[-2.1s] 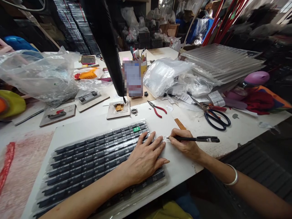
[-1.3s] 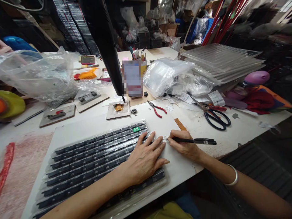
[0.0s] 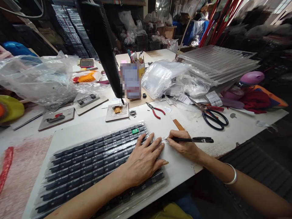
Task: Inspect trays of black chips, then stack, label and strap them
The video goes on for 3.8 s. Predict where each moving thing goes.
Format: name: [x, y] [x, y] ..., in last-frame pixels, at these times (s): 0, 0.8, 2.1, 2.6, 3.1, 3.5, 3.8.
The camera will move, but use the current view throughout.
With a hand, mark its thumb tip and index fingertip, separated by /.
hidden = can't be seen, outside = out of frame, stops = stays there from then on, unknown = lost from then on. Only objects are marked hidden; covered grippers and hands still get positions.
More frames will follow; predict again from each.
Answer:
black pen: [189, 140] [190, 138] [191, 138] [192, 137] [191, 137] [191, 138] [192, 132]

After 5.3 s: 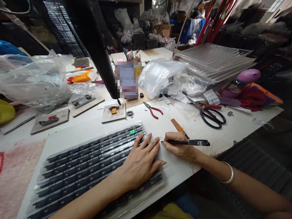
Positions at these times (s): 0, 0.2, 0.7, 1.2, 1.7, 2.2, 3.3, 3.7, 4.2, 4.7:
black pen: [185, 142] [185, 142] [186, 142] [186, 142] [187, 141] [187, 141] [188, 135] [190, 138] stops

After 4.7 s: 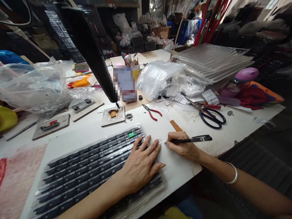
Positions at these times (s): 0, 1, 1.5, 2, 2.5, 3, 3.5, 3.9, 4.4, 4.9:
black pen: [188, 141] [189, 140] [189, 140] [185, 125] [179, 119] stops
small white paper label: [162, 142] [162, 142] [162, 142] [162, 142] [161, 141] [153, 156] [162, 135] [145, 160] [140, 168] hidden
clear tray lid with green sticker: [99, 175] [99, 175] [99, 175] [99, 175] [99, 175] [104, 183] [108, 178] [95, 153] [105, 156] [113, 174]
left hand: [163, 165]/[162, 147] [163, 165]/[162, 147] [163, 165]/[162, 146] [163, 165]/[162, 147] [163, 167]/[163, 145] outside/[36, 210] outside outside outside outside
right hand: [168, 142]/[174, 146] [169, 141]/[175, 145] [170, 140]/[175, 145] [171, 126]/[178, 133] [163, 137]/[164, 139] [157, 149]/[160, 152] [168, 137]/[170, 137] [149, 154]/[152, 156] [148, 187]/[140, 184] [164, 168]/[154, 159]

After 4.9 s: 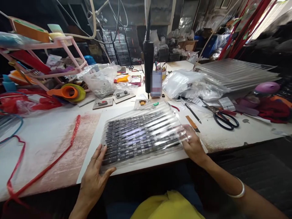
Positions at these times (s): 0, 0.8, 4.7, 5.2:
left hand: [114, 164]/[106, 146] [112, 136]/[109, 131] unknown
right hand: [178, 134]/[171, 129] [171, 129]/[165, 122] unknown

